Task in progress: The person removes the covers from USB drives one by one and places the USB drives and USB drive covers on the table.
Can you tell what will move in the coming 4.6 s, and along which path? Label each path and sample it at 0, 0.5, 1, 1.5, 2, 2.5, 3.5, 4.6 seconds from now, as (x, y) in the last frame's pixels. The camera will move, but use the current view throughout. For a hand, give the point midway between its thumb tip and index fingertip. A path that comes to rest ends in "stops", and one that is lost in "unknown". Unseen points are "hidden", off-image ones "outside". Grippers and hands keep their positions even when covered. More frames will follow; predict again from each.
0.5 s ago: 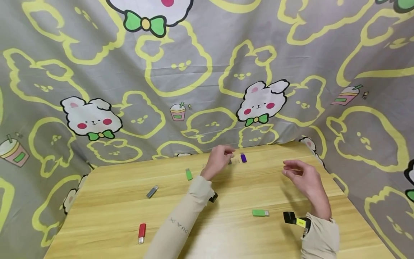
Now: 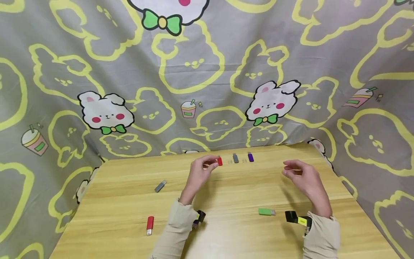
green USB drive: (265, 212) (265, 212) (265, 212) (262, 211) (256, 202) (243, 172) (220, 167) (219, 170)
clear USB drive cover: (273, 212) (273, 212) hidden hidden hidden (245, 180) (217, 168) (215, 169)
left hand: (219, 161) (209, 164) (209, 164) (209, 164) (210, 165) (213, 167) (218, 168) (216, 169)
right hand: (285, 169) (275, 175) (263, 206) (261, 215) (255, 205) (240, 173) (225, 165) (219, 172)

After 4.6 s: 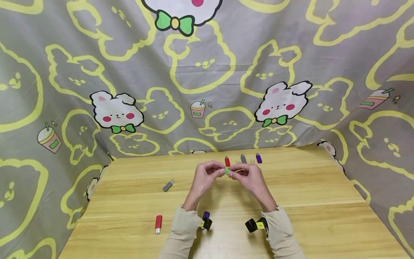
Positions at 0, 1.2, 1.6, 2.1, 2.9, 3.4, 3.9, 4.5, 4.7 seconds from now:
green USB drive: (228, 170) (243, 165) (267, 155) (269, 157) stops
clear USB drive cover: (224, 170) (210, 166) (210, 167) (210, 166) (210, 167) (211, 167) (230, 166) (264, 155) (265, 157)
left hand: (225, 170) (211, 166) (211, 167) (210, 167) (210, 168) (212, 168) (231, 167) (265, 156) (267, 156)
right hand: (228, 173) (246, 166) (269, 154) (273, 155) (274, 158) (275, 156) (285, 159) (294, 162) (297, 162)

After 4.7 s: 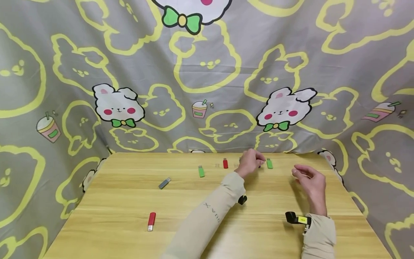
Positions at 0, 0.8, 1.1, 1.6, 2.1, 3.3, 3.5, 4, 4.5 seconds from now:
purple USB drive: (196, 221) (196, 221) (196, 221) (196, 221) (196, 221) (195, 221) (195, 223) (201, 211) (217, 185)
clear USB drive cover: (196, 227) (196, 227) (196, 227) (196, 227) (196, 227) (195, 227) (194, 229) (198, 211) (214, 184)
left hand: (266, 161) (269, 167) (268, 163) (250, 155) (219, 158) (185, 159) (184, 159) (191, 160) (204, 165)
right hand: (295, 169) (298, 169) (297, 169) (290, 166) (275, 163) (194, 225) (194, 229) (202, 214) (217, 186)

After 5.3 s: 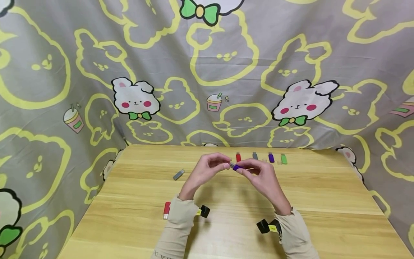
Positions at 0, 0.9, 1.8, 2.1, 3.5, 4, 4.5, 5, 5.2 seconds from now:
purple USB drive: (236, 168) (236, 169) (266, 162) (288, 164) (291, 176) stops
clear USB drive cover: (231, 165) (232, 167) (222, 163) (222, 163) (254, 177) (283, 173) (284, 178) stops
left hand: (230, 164) (234, 168) (223, 164) (223, 164) (257, 178) (284, 174) (287, 178) (284, 174) (277, 170)
right hand: (237, 169) (237, 170) (268, 164) (289, 162) (297, 173) (307, 168) stops

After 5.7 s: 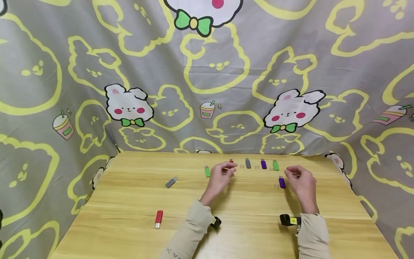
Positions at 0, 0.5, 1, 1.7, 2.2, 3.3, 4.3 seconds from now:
green USB drive: (207, 172) (207, 172) (207, 172) (207, 170) (205, 171) (224, 171) (225, 171)
clear USB drive cover: (206, 167) (206, 167) (206, 167) (206, 167) (203, 169) (220, 168) (221, 169)
left hand: (238, 169) (210, 161) (191, 161) (186, 159) (186, 160) (198, 160) (222, 168)
right hand: (289, 171) (275, 170) (243, 169) (207, 170) (207, 174) (223, 172) (226, 172)

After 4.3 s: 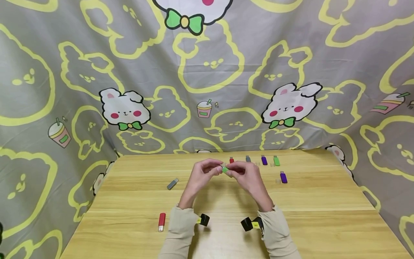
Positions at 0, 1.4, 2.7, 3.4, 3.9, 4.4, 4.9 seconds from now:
green USB drive: (225, 170) (239, 167) (267, 176) (267, 178) stops
clear USB drive cover: (221, 168) (213, 167) (220, 170) (225, 173) (254, 177) (261, 180) (260, 181)
left hand: (222, 167) (214, 165) (221, 171) (228, 174) (256, 178) (264, 180) (259, 175)
right hand: (226, 171) (242, 168) (269, 178) (271, 178) (284, 167) (290, 167) (288, 167)

